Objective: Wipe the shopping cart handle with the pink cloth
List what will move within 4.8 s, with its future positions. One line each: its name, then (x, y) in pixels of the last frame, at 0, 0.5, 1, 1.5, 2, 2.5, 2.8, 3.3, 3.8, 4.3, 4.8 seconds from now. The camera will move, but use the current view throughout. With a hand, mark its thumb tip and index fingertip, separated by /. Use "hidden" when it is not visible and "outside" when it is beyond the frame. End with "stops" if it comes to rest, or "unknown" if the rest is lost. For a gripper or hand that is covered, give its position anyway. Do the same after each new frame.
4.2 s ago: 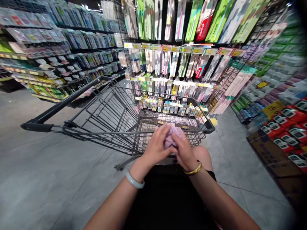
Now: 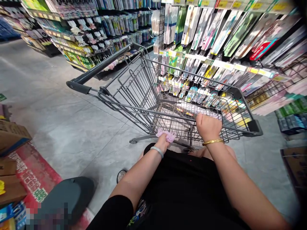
pink cloth: (166, 135) (167, 135) (169, 134) (155, 111) (156, 105) (146, 107) (179, 114) (214, 119) (240, 126) (216, 134) (208, 136)
gray wire shopping cart: (166, 102) (166, 102) (169, 102) (175, 103) (176, 104) (176, 105) (173, 106) (170, 102) (167, 102) (171, 101) (178, 101)
right hand: (198, 115)/(201, 121) (199, 114)/(200, 121) (199, 114)/(200, 121) (198, 114)/(197, 119) (153, 118)/(155, 99) (148, 115)/(150, 110) (176, 121)/(178, 113) (213, 125)/(209, 120) (233, 131)/(235, 121) (216, 141)/(215, 134) (207, 140)/(208, 134)

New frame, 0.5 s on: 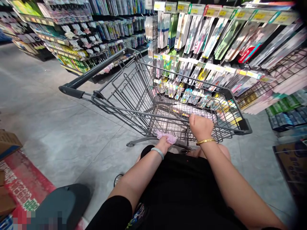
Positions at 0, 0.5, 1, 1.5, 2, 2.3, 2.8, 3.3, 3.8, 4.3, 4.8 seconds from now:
pink cloth: (163, 136) (165, 135) (149, 113) (150, 107) (140, 110) (172, 115) (206, 120) (231, 125) (210, 133) (202, 136) (199, 144)
gray wire shopping cart: (161, 104) (163, 104) (170, 105) (170, 106) (170, 107) (167, 108) (164, 104) (161, 104) (165, 103) (171, 102) (172, 103)
right hand: (192, 115)/(194, 121) (192, 115)/(194, 122) (191, 114)/(191, 120) (147, 120)/(148, 101) (143, 117)/(144, 112) (170, 122)/(172, 115) (205, 125)/(202, 120) (225, 130)/(226, 120) (210, 140)/(209, 133) (202, 140)/(202, 134) (199, 141)/(201, 138)

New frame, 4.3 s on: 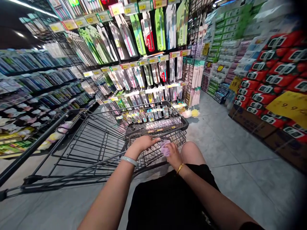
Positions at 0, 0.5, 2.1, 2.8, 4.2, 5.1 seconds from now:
pink cloth: (166, 149) (168, 157) (169, 154) hidden (150, 135) (153, 135)
gray wire shopping cart: (120, 142) (121, 142) (115, 143) (117, 148) (101, 155) (103, 159)
left hand: (161, 139)/(152, 148) (160, 140)/(153, 149) (141, 150)/(142, 147) (162, 164)/(154, 163) (158, 172)/(152, 176) (152, 186)/(145, 190)

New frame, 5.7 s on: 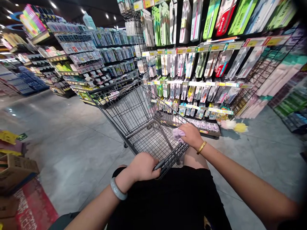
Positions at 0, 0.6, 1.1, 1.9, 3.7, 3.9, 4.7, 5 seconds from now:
pink cloth: (178, 134) (153, 144) (155, 131) (135, 131) (126, 158) (141, 130) (120, 176) (139, 134)
gray wire shopping cart: (144, 128) (138, 124) (130, 126) (115, 133) (121, 129) (121, 131) (114, 127) (113, 130)
left hand: (161, 170)/(153, 169) (133, 167)/(130, 163) (111, 165)/(108, 159) (130, 143)/(128, 142) unknown
right hand: (182, 133)/(180, 132) (156, 145)/(153, 146) (160, 135)/(154, 134) (138, 135)/(133, 135) (132, 154)/(130, 155) (138, 131)/(138, 131) (117, 176)/(120, 175) (138, 132)/(139, 133)

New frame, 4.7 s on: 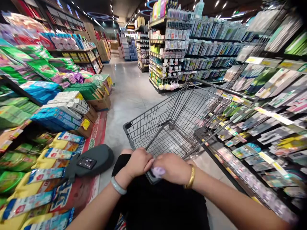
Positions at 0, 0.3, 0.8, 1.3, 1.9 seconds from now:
pink cloth: (159, 171) (190, 146) (192, 145) (209, 145) (209, 133)
left hand: (155, 160)/(150, 164) (157, 160)/(150, 165) (158, 160)/(151, 165) (181, 176)/(177, 157) (170, 172)/(171, 166)
right hand: (158, 170)/(158, 170) (191, 143)/(190, 145) (194, 153)/(191, 148) (207, 152)/(210, 148) (211, 138)/(209, 132)

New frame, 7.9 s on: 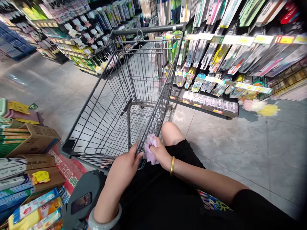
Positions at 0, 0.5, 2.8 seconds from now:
pink cloth: (151, 148) (147, 160) (153, 147)
right hand: (150, 146)/(150, 141) (146, 155)/(144, 149) (155, 138)/(156, 137)

